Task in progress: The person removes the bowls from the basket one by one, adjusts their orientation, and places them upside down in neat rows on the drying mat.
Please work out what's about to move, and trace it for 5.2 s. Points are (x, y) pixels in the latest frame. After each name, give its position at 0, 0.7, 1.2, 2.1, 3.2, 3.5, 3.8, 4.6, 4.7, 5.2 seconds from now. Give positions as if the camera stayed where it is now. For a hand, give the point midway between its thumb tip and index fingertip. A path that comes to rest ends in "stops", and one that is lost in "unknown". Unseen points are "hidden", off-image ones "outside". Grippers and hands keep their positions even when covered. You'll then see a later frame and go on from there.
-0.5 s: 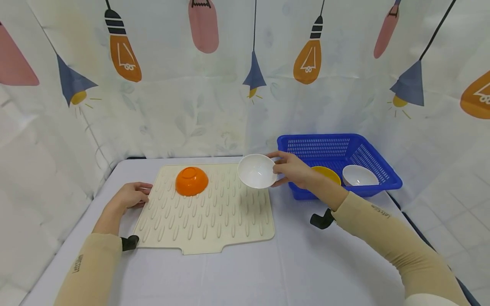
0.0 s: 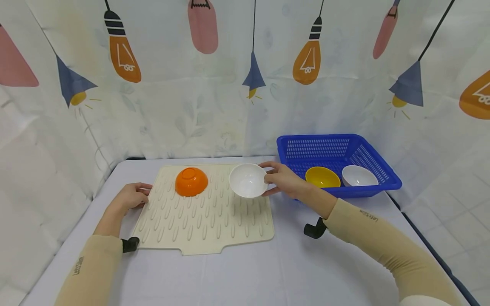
white bowl: (248, 181) (245, 187) (245, 188) (242, 190) (242, 192) (242, 193) (243, 193) (242, 190) stops
left hand: (138, 196) (140, 192) (155, 181) (197, 183) (219, 184) (219, 185) (221, 186) (223, 192) (224, 193) (225, 200)
right hand: (254, 175) (250, 181) (250, 181) (248, 185) (246, 186) (246, 186) (245, 183) stops

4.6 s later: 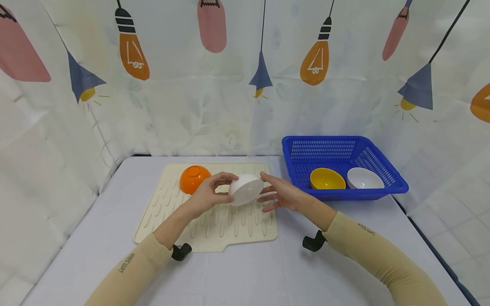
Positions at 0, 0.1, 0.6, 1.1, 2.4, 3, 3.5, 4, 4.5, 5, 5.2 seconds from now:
left hand: (228, 191) (228, 192) (230, 199) (232, 206) (237, 208) (239, 202) (238, 201) (236, 201) (237, 199) (236, 196) (236, 195)
right hand: (252, 178) (252, 178) (249, 180) (246, 183) (247, 189) (247, 188) (247, 190) stops

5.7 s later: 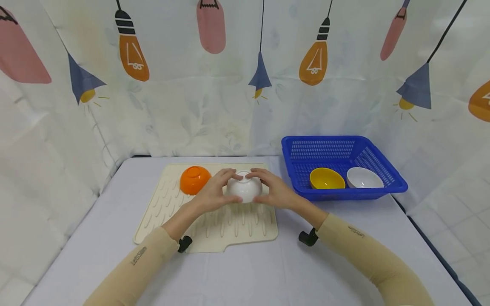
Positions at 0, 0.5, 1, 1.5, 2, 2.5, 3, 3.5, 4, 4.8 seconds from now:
white bowl: (244, 187) (241, 181) (239, 180) stops
left hand: (234, 192) (231, 184) (227, 182) (227, 181) (227, 181) (228, 179) (221, 171) (205, 169) (183, 170) (151, 182)
right hand: (242, 190) (238, 183) (234, 181) (234, 181) (234, 181) (233, 180) (235, 183) (240, 187) (253, 179) (275, 165)

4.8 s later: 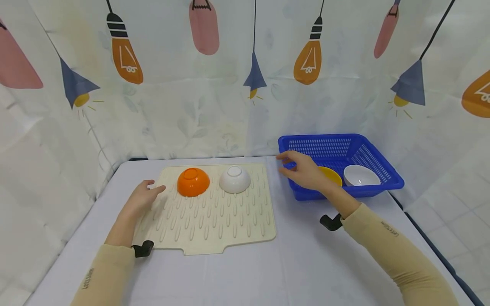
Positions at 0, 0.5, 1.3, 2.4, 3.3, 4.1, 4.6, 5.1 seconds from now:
white bowl: (361, 177) (361, 177) (361, 177) (361, 177) (361, 177) (351, 177) stops
left hand: (147, 185) (144, 186) (140, 195) (140, 198) stops
right hand: (271, 165) (286, 159) (315, 159) (348, 154) (360, 156) (356, 173) (360, 176) (360, 172)

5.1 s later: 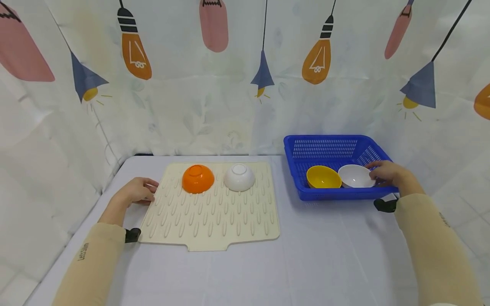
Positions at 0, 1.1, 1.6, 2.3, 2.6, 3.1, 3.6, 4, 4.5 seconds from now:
white bowl: (356, 178) (351, 160) (338, 156) (311, 162) (300, 167) (281, 174) (264, 184) (258, 189) (256, 188)
left hand: (145, 195) (145, 194) (145, 194) (145, 194) (146, 194) (145, 194) (146, 194) (148, 189) (153, 176)
right hand: (366, 173) (359, 155) (345, 150) (317, 156) (307, 161) (286, 168) (269, 177) (263, 181) (261, 181)

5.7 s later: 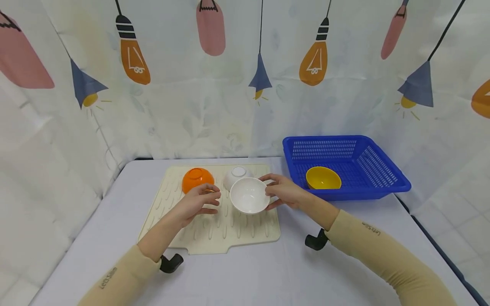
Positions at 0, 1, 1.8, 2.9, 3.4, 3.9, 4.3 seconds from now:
left hand: (211, 194) (226, 189) (225, 186) (224, 192) (227, 199) (230, 204) (233, 208)

